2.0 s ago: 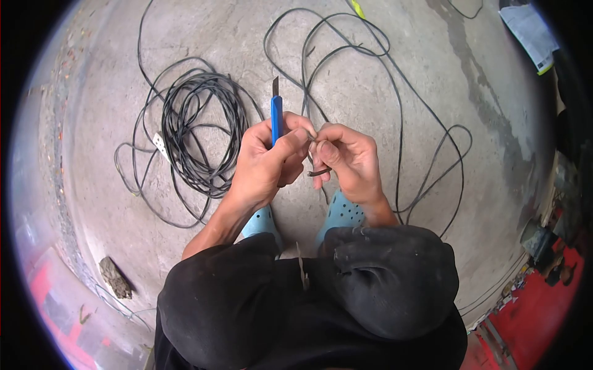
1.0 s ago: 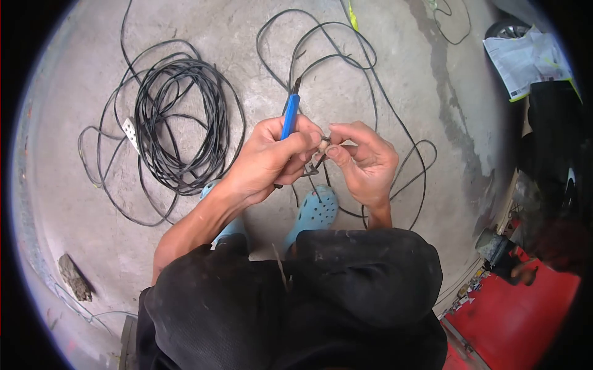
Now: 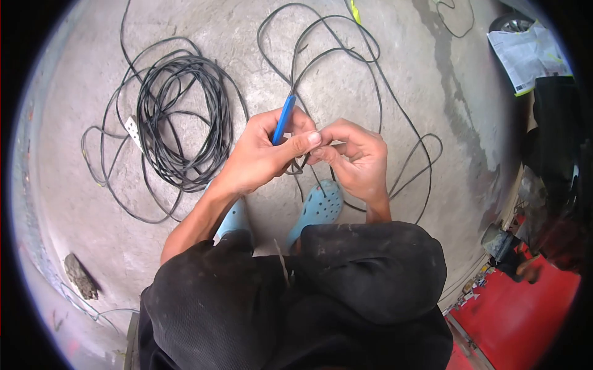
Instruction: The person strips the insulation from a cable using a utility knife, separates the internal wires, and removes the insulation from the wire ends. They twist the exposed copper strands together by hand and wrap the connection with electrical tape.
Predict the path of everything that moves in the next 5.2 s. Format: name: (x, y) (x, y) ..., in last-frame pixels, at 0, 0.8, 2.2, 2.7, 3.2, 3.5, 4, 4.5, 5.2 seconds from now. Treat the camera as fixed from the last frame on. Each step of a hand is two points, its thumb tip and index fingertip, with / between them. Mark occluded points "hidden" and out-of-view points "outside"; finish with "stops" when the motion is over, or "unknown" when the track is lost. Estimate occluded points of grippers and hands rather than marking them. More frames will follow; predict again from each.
blue utility knife: (284, 117) (317, 132) (323, 159) (324, 162) (324, 149) (326, 157) (299, 164) (289, 177) (258, 150)
loosely looped black cable: (304, 163) (329, 165) (359, 162) (357, 165) (353, 151) (346, 156) (331, 165) (330, 178) (335, 178)
left hand: (319, 133)/(310, 143) (317, 139)/(320, 116) (327, 163)/(342, 128) (329, 166)/(350, 135) (323, 153)/(331, 134) (307, 158)/(339, 144) (282, 168)/(311, 151) (277, 177)/(297, 165) (253, 158)/(256, 144)
right hand: (316, 146)/(317, 139) (348, 127)/(340, 125) (341, 157)/(353, 165) (342, 162)/(346, 173) (346, 156)/(338, 159) (341, 166)/(338, 179) (324, 173)/(335, 193) (319, 189)/(337, 204) (333, 184)/(326, 207)

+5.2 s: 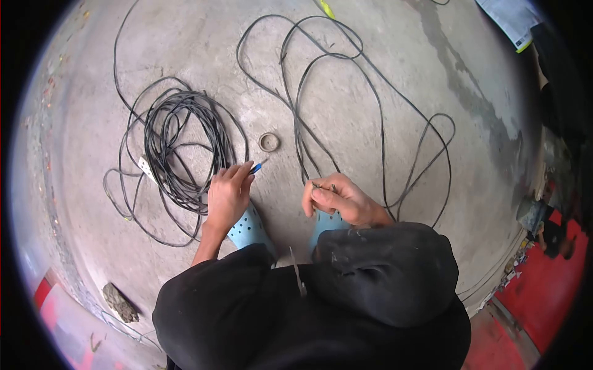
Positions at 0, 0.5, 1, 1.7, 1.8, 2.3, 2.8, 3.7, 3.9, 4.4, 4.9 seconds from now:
blue utility knife: (255, 168) hidden hidden hidden hidden hidden hidden (268, 180) stops
loosely looped black cable: (317, 186) (315, 124) (295, 169) (315, 184) (319, 187) (314, 195) (308, 195) (316, 195) (314, 195) (303, 173) (304, 169)
left hand: (249, 177)/(250, 163) (284, 147)/(297, 138) (283, 146)/(296, 143) (314, 164)/(318, 158) (316, 167)/(319, 161) (317, 170)/(317, 164) (308, 172)/(307, 167) (313, 169)/(306, 164) (307, 165)/(303, 159) (297, 154)/(305, 152) (299, 155)/(299, 150)
right hand: (313, 193)/(314, 216) (278, 129)/(261, 103) (301, 151)/(299, 139) (323, 163)/(326, 153) (324, 166)/(327, 157) (330, 167)/(330, 160) (325, 170)/(324, 161) (319, 171)/(323, 166) (314, 168)/(318, 164) (306, 165)/(311, 159) (312, 159)/(315, 152)

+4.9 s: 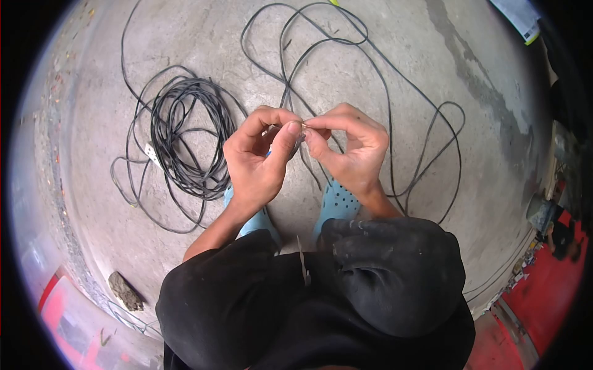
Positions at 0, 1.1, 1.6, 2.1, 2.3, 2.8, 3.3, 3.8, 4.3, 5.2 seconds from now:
loosely looped black cable: (299, 141) (308, 154) (302, 167) (301, 163) (303, 161) (301, 173) (301, 152) (300, 160) (303, 148) (303, 141)
left hand: (293, 126)/(295, 122) (297, 141)/(299, 137) (300, 139)/(298, 134) (297, 146)/(294, 141) (296, 149)/(294, 144) (299, 143)/(300, 138) (291, 134)/(287, 132) (296, 141)/(297, 135) (296, 133)/(293, 128) (297, 133)/(292, 126)
right hand: (308, 131)/(310, 123) (315, 143)/(319, 135) (307, 143)/(313, 136) (313, 147)/(317, 138) (307, 151)/(314, 143) (306, 151)/(306, 144) (305, 136)/(310, 125) (306, 140)/(312, 129) (298, 135)/(305, 128) (300, 133)/(304, 126)

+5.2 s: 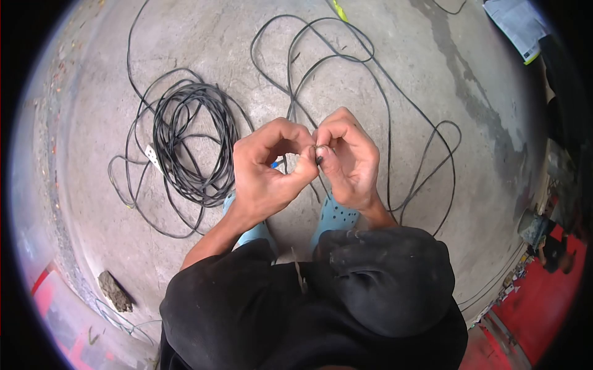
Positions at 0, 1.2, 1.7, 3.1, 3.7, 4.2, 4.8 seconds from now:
loosely looped black cable: (318, 160) (299, 178) (306, 183) (317, 189) (320, 185) (315, 186) (312, 186)
left hand: (312, 151)/(308, 144) (292, 140)/(297, 139) (304, 151)/(306, 153) (310, 163)/(311, 165) (302, 159)/(314, 159) (316, 159)/(320, 155) (313, 163)/(310, 158)
right hand: (315, 152)/(320, 146) (320, 141)/(312, 127) (326, 156)/(325, 151) (321, 170)/(329, 159) (327, 162)/(327, 157) (325, 162)/(325, 159) (320, 158)/(325, 156)

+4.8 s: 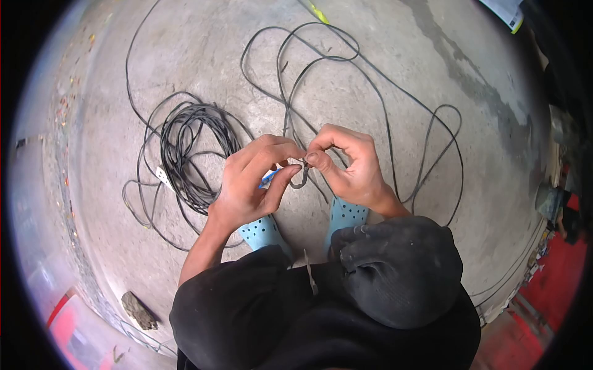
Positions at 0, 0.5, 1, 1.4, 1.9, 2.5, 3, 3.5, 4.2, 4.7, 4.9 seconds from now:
loosely looped black cable: (301, 182) (303, 179) (295, 164) (289, 151) (299, 181) (289, 191) (291, 187) (288, 190) (312, 177) (321, 172) (320, 171)
left hand: (299, 160)/(294, 156) (291, 151)/(293, 150) (269, 122)/(284, 129) (283, 141)/(288, 152) (298, 181)/(299, 179) (291, 195)/(288, 195) (292, 188)/(291, 191) (298, 189)/(295, 187) (318, 177)/(319, 171) (320, 171)/(317, 169) (325, 177)/(323, 174)
right hand: (306, 155)/(311, 153) (309, 143)/(317, 145) (307, 130)/(313, 129) (349, 118)/(347, 125) (342, 202)/(341, 198) (330, 203)/(332, 200) (325, 199)/(330, 193) (318, 180)/(322, 178) (325, 172)/(329, 165) (344, 175)/(342, 168) (338, 173)/(338, 167)

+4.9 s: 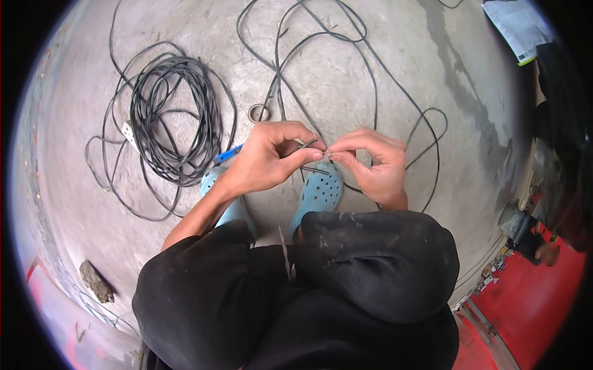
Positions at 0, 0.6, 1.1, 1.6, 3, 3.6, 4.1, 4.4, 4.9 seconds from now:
loosely looped black cable: (313, 148) (304, 141) (303, 142) (304, 139) (306, 136) (308, 140) (299, 132) (298, 133) (302, 145)
left hand: (317, 155)/(315, 152) (310, 145)/(308, 144) (311, 146)/(311, 144) (315, 146)/(316, 140) (320, 141)/(322, 133) (321, 144)/(323, 135) (310, 137)/(313, 138) (310, 136)/(316, 138) (309, 130)/(308, 146)
right hand: (334, 153)/(335, 147) (335, 140)/(338, 134) (328, 143)/(336, 131) (329, 141)/(337, 128) (333, 144)/(341, 137) (334, 139)/(339, 136) (327, 139)/(330, 123) (325, 139)/(329, 132) (323, 143)/(324, 133)

